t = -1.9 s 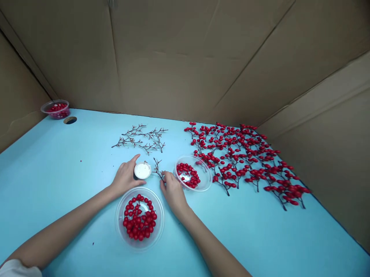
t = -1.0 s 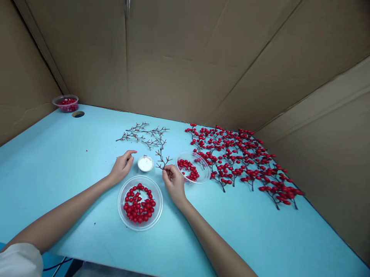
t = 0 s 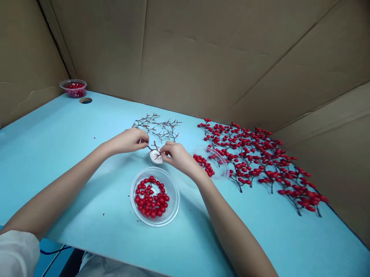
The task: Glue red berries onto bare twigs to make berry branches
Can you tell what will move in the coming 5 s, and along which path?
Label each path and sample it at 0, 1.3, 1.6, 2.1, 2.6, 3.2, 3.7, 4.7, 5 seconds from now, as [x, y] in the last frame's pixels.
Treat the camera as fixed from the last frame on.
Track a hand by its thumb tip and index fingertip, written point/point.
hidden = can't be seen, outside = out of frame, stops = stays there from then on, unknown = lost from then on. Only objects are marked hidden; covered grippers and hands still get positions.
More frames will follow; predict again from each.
bare brown twig: [155, 149] [154, 150] [155, 146] [156, 145] [152, 153] [154, 152] [159, 142] [155, 150] [155, 151]
left hand: [147, 143]/[146, 149] [140, 146]/[142, 152] [141, 142]/[144, 148] [143, 144]/[143, 150] [142, 150]/[140, 158] [141, 149]/[139, 156] [145, 136]/[148, 141] [144, 142]/[145, 147] [144, 142]/[145, 147]
right hand: [163, 154]/[158, 157] [162, 152]/[159, 154] [167, 147]/[163, 149] [168, 143]/[167, 145] [160, 151]/[156, 156] [161, 150]/[159, 155] [172, 142]/[167, 145] [165, 151]/[161, 155] [165, 154]/[161, 157]

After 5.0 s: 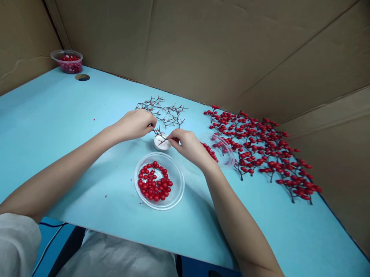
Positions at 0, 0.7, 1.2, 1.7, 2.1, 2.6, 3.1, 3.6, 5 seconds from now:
bare brown twig: [161, 135] [164, 133] [156, 141] [155, 139] [154, 140] [166, 132] [165, 141] [164, 138] [166, 136]
left hand: [150, 125]/[150, 131] [152, 126]/[152, 132] [144, 133]/[143, 141] [143, 131]/[143, 139] [143, 133]/[142, 141] [151, 128]/[153, 134] [151, 133]/[153, 140] [149, 133]/[151, 140] [154, 138]/[148, 139]
right hand: [172, 139]/[167, 143] [178, 134]/[173, 138] [164, 140]/[161, 146] [164, 139]/[161, 145] [161, 139]/[158, 144] [181, 130]/[176, 136] [179, 137]/[175, 141] [178, 134]/[175, 139] [180, 130]/[176, 135]

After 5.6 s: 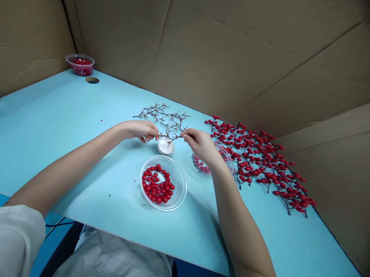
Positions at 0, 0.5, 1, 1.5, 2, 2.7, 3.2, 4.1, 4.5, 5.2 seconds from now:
bare brown twig: [171, 138] [167, 140] [168, 139] [171, 138] [174, 136] [171, 143] [175, 141] [169, 141] [176, 134] [175, 139]
left hand: [159, 138]/[155, 140] [159, 137]/[154, 140] [161, 136]/[153, 139] [161, 136]/[154, 138] [158, 138]/[159, 138] [158, 142]/[158, 145] [160, 140]/[162, 144] [156, 142]/[156, 147] [162, 136]/[163, 139] [162, 134]/[161, 138]
right hand: [184, 135]/[179, 139] [177, 137]/[173, 141] [178, 137]/[174, 141] [181, 135]/[179, 141] [191, 136]/[185, 136] [189, 142]/[180, 145] [192, 138]/[185, 141] [181, 136]/[175, 140] [194, 131]/[186, 131] [190, 133]/[187, 139]

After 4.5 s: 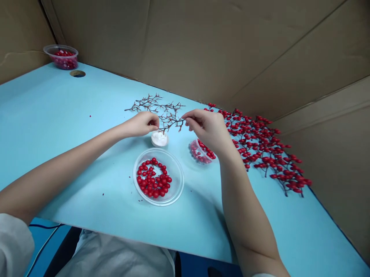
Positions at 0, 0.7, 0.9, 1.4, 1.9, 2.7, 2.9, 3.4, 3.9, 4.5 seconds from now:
bare brown twig: [171, 124] [170, 129] [169, 128] [168, 130] [164, 132] [160, 136] [160, 136] [159, 133] [160, 130] [164, 126]
left hand: [156, 128]/[157, 131] [155, 125]/[154, 129] [154, 124]/[153, 128] [154, 126]/[153, 131] [151, 124]/[151, 129] [150, 125]/[150, 131] [150, 126]/[150, 131] [147, 126]/[147, 131] [147, 126]/[147, 131] [151, 124]/[150, 128]
right hand: [189, 119]/[181, 120] [185, 122]/[182, 129] [184, 124]/[183, 131] [182, 128]/[182, 136] [177, 131]/[179, 141] [170, 134]/[173, 143] [169, 135]/[173, 145] [170, 131]/[172, 138] [171, 127]/[175, 137] [176, 124]/[181, 131]

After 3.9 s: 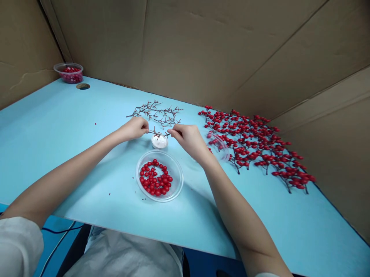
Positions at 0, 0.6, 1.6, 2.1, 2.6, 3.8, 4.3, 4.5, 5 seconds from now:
bare brown twig: [159, 134] [163, 129] [157, 138] [158, 134] [173, 120] [169, 136] [165, 140] stops
left hand: [147, 131]/[147, 135] [151, 129]/[150, 132] [143, 140]/[143, 141] [146, 137]/[145, 138] [157, 111]/[153, 115] [157, 132]/[155, 136] [155, 137]/[153, 140] stops
right hand: [169, 130]/[173, 139] [173, 127]/[178, 134] [163, 133]/[165, 138] [168, 129]/[170, 134] [190, 128]/[190, 135] [179, 135]/[181, 146] [175, 139]/[179, 150] stops

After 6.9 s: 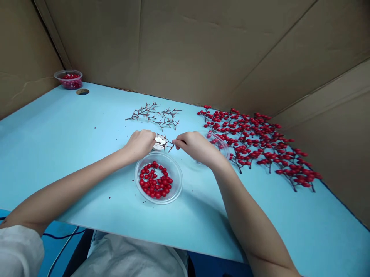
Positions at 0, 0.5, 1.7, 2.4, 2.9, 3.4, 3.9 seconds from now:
bare brown twig: [164, 142] [175, 127] [183, 115] [157, 120] [136, 130] [146, 135] [143, 133]
left hand: [154, 140]/[153, 143] [156, 122]/[154, 131] [153, 97]/[158, 118] [178, 133]/[181, 137] [149, 142]/[146, 154] [151, 147]/[146, 163] [145, 145]/[142, 155]
right hand: [174, 141]/[179, 152] [189, 127]/[191, 140] [210, 113]/[204, 138] [171, 129]/[166, 147] [169, 152]/[163, 154] [170, 179]/[173, 184] [148, 180]/[150, 183]

